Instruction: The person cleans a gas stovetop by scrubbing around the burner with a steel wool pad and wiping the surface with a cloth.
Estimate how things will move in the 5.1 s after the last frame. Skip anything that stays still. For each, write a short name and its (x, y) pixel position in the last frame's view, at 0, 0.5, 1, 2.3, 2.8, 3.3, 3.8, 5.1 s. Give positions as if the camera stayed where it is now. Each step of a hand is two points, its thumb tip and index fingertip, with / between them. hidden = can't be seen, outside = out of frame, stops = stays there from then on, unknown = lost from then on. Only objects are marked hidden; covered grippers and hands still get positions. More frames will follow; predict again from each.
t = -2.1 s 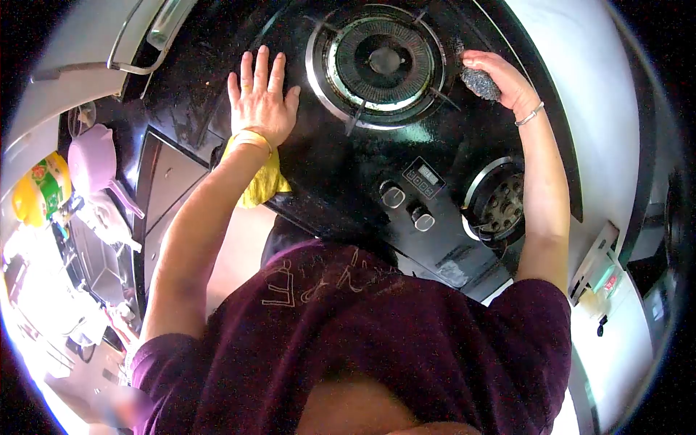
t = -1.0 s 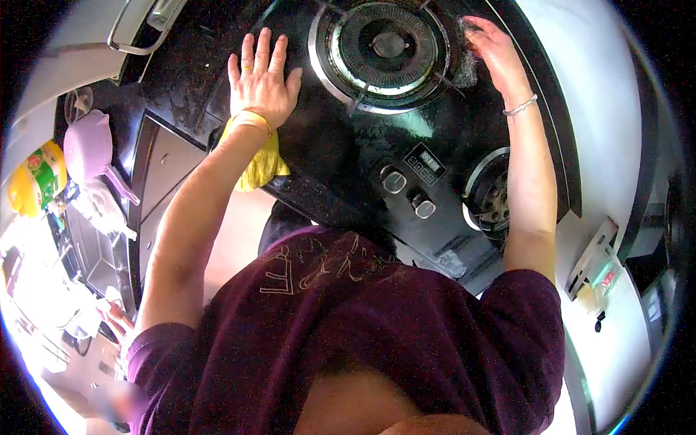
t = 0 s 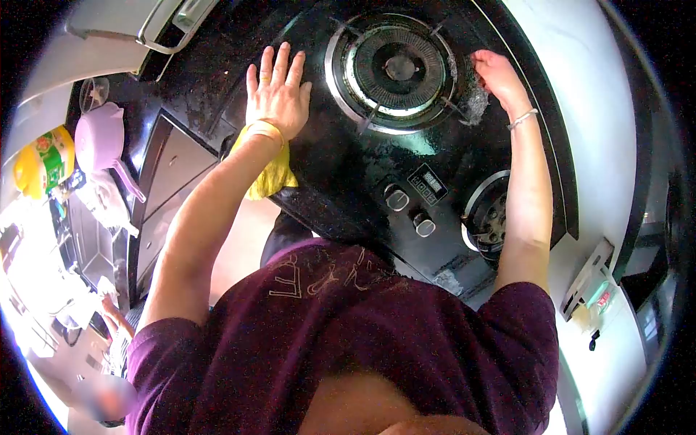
steel wool pad: (476, 100) (485, 104) (471, 104) (480, 78) (484, 68) (485, 87) (486, 103) (481, 73)
left hand: (305, 83)/(300, 51) (286, 86)/(293, 53) (283, 84)/(291, 50) (306, 83)/(296, 53) (310, 86)/(298, 54) (313, 86)/(300, 54) unknown
right hand: (470, 59)/(465, 58) (472, 67)/(474, 56) (463, 64)/(458, 58) (415, 37)/(443, 26) (428, 41)/(439, 45) (421, 56)/(439, 67) (415, 45)/(446, 44) (427, 35)/(438, 45)

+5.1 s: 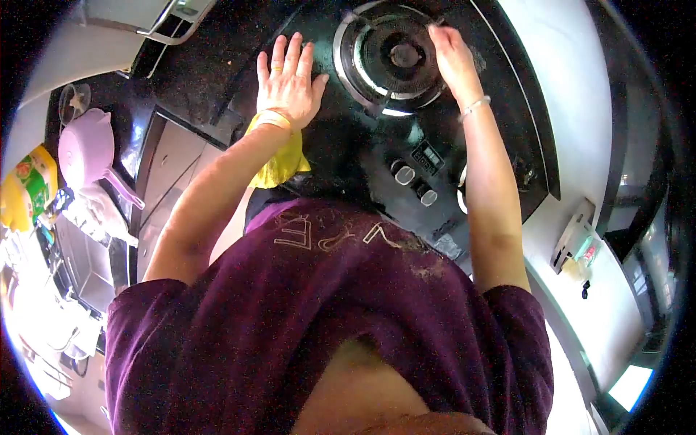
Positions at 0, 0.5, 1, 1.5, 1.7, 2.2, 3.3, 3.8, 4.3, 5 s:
steel wool pad: (476, 61) (477, 55) (473, 52) (478, 82) (475, 86) (480, 76) (478, 60) (480, 74) (476, 70) (474, 67)
right hand: (430, 26)/(435, 33) (426, 18)/(427, 25) (419, 23)/(430, 31) (411, 47)/(442, 52) (405, 36)/(440, 34) (415, 45)/(439, 47) (413, 52)/(441, 39) (408, 48)/(439, 29) (423, 48)/(439, 31) (486, 60)/(493, 47)

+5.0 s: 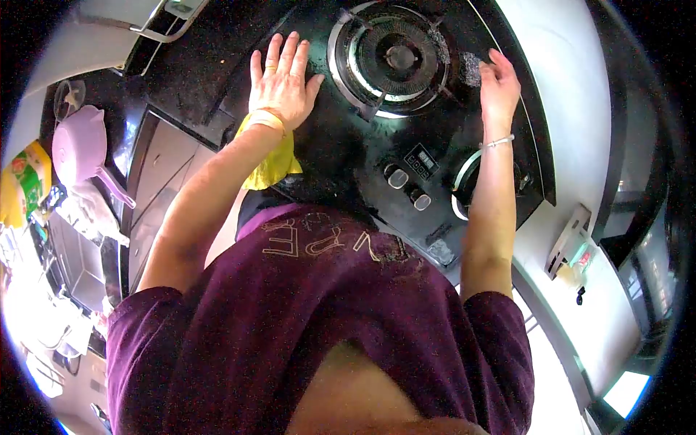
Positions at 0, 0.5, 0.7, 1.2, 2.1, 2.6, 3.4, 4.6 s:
steel wool pad: (471, 70) (485, 53) (481, 33) outside hidden hidden (435, 3) hidden
yellow and gray cloth: (276, 164) (276, 164) (276, 164) (276, 164) (259, 132) (361, 151) (414, 141) (410, 144)
left hand: (319, 74)/(304, 40) (318, 75)/(305, 41) (317, 75)/(304, 41) (317, 76)/(303, 41) (256, 59)/(260, 40) (243, 99)/(243, 73) outside outside
right hand: (483, 63)/(491, 50) (492, 66)/(500, 60) (482, 31)/(482, 22) outside (244, 173)/(243, 160) (382, 144)/(390, 142) (449, 103)/(465, 87) (449, 105)/(463, 88)

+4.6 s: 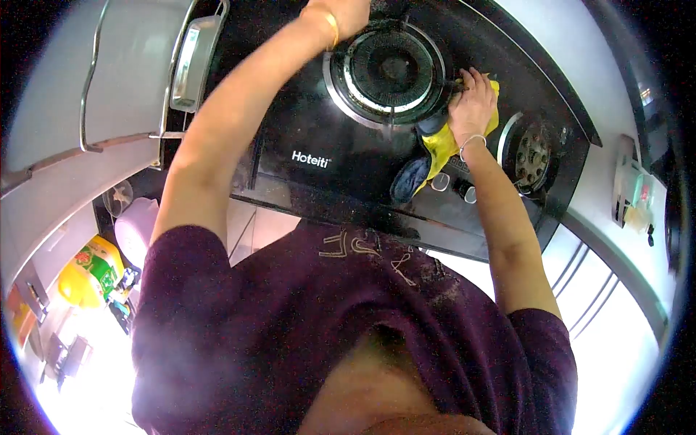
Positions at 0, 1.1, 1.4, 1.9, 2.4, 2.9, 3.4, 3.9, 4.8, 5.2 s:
steel wool pad: hidden (316, 16) (289, 96) (295, 152) (297, 156) (305, 177) (319, 86) (334, 20) (356, 7) (355, 8)
left hand: outside (308, 32)/(296, 15) (291, 101)/(291, 77) (291, 156)/(296, 139) (279, 150)/(280, 131) (314, 183)/(306, 151) outside (330, 25)/(350, 11) (340, 20)/(350, 18) (354, 13)/(360, 9)
right hand: (458, 91)/(463, 70) (458, 90)/(462, 71) (465, 87)/(465, 74) (307, 161)/(312, 144) (305, 184)/(313, 178) (311, 165)/(312, 154) (466, 88)/(478, 73) (465, 90)/(477, 78) stops

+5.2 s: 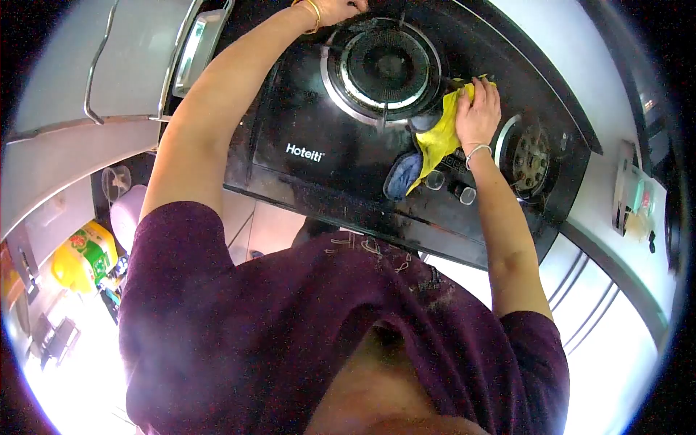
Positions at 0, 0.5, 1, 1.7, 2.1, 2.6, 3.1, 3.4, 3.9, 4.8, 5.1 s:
left hand: (355, 13)/(360, 9) (367, 22)/(372, 11) (403, 38)/(376, 36) (370, 28)/(377, 25) (373, 27)/(383, 20) (384, 26)/(382, 24) (364, 33)/(368, 21) (375, 33)/(386, 27) (376, 28)/(383, 25) (386, 32)/(385, 25) (381, 37)/(379, 26)

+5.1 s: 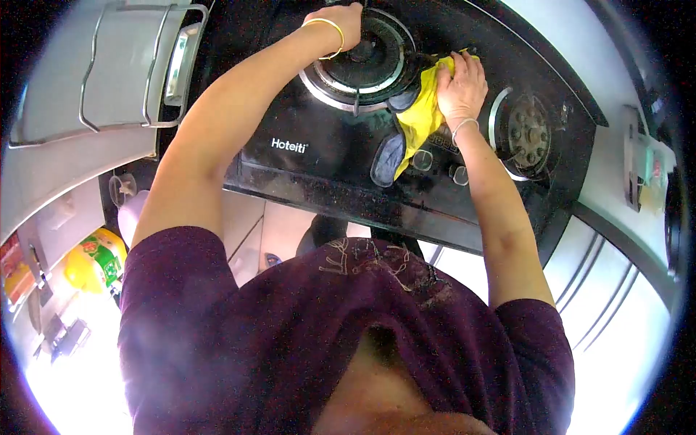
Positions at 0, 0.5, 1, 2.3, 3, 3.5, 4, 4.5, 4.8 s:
left hand: (346, 24)/(345, 16) (345, 22)/(349, 15) (339, 20)/(341, 9) (305, 19)/(323, 5) (298, 11)/outside (314, 20)/outside (313, 20)/outside (318, 17)/outside (325, 11)/outside

